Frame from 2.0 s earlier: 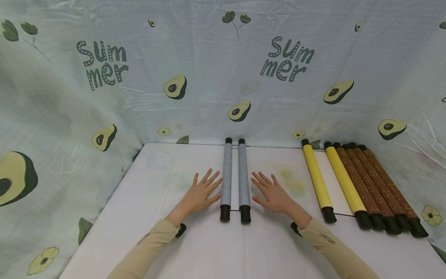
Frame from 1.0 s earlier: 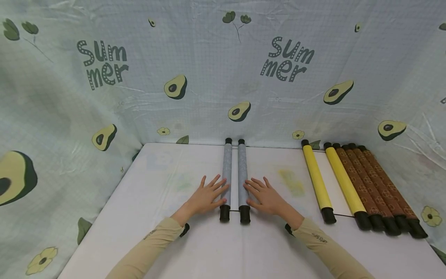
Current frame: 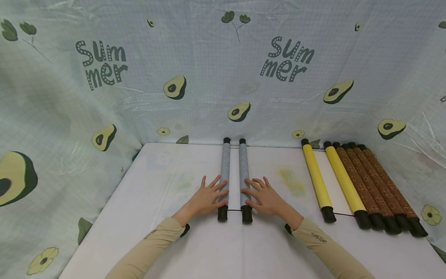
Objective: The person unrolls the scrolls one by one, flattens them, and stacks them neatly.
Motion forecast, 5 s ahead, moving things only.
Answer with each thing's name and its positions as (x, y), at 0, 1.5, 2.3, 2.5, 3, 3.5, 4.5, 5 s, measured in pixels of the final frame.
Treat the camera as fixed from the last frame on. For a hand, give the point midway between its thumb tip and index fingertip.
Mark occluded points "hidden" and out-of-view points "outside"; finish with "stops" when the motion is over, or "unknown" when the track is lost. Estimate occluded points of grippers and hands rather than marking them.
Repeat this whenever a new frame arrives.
left hand: (225, 196) (222, 201) (217, 200) (216, 202) (210, 203) (205, 202) (192, 200) (189, 203)
right hand: (240, 195) (246, 199) (251, 199) (252, 201) (258, 201) (261, 201) (270, 202) (274, 202)

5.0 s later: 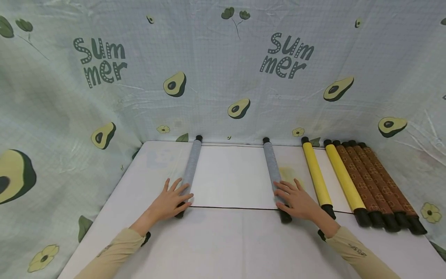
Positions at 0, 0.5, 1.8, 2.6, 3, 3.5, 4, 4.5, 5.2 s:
left hand: (188, 200) (186, 199) (175, 199) (167, 202) stops
right hand: (273, 200) (274, 202) (280, 205) (288, 201) (294, 201) (297, 202) stops

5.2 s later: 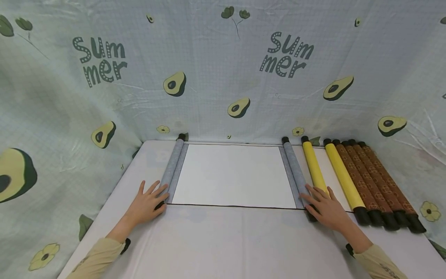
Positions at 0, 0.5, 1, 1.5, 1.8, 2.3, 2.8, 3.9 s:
left hand: (165, 199) (173, 198) (182, 199) (190, 201) (193, 202) (197, 204) (201, 207) (202, 208)
right hand: (300, 200) (302, 197) (314, 194) (325, 195) (332, 194) (333, 195) (335, 195) (338, 193)

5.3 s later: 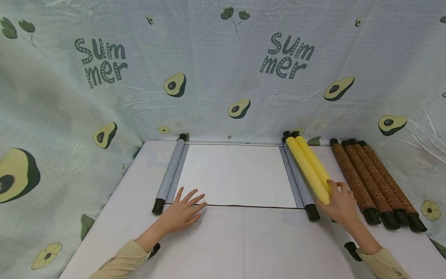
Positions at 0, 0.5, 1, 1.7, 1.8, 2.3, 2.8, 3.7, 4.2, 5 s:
yellow scroll with black ends: (314, 173) (296, 174) (272, 178) (250, 187) (247, 188) (243, 190) (244, 190) (243, 193) stops
left hand: (201, 209) (202, 209) (201, 210) (202, 210) (202, 210) (203, 211) (207, 211) (220, 198) (219, 198) (217, 193)
right hand: (321, 191) (305, 192) (284, 196) (264, 205) (262, 206) (259, 208) (259, 210) (251, 201) (251, 185) (248, 173)

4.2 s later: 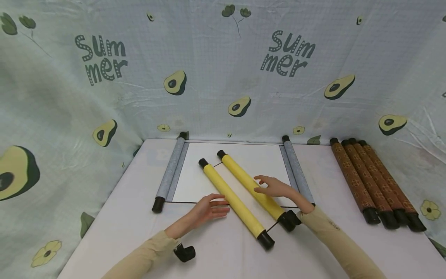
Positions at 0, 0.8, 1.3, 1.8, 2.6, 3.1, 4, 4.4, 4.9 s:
yellow scroll with black ends: (242, 193) (242, 193) (243, 192) (241, 193) (242, 192) (239, 191) (238, 184) (240, 179) (241, 180)
left hand: (219, 196) (217, 192) (221, 188) (221, 187) (223, 186) (221, 183) (221, 172) (225, 165) (230, 167)
right hand: (251, 184) (248, 172) (245, 172) (244, 175) (243, 178) (242, 179) (243, 175) (245, 170) (246, 171)

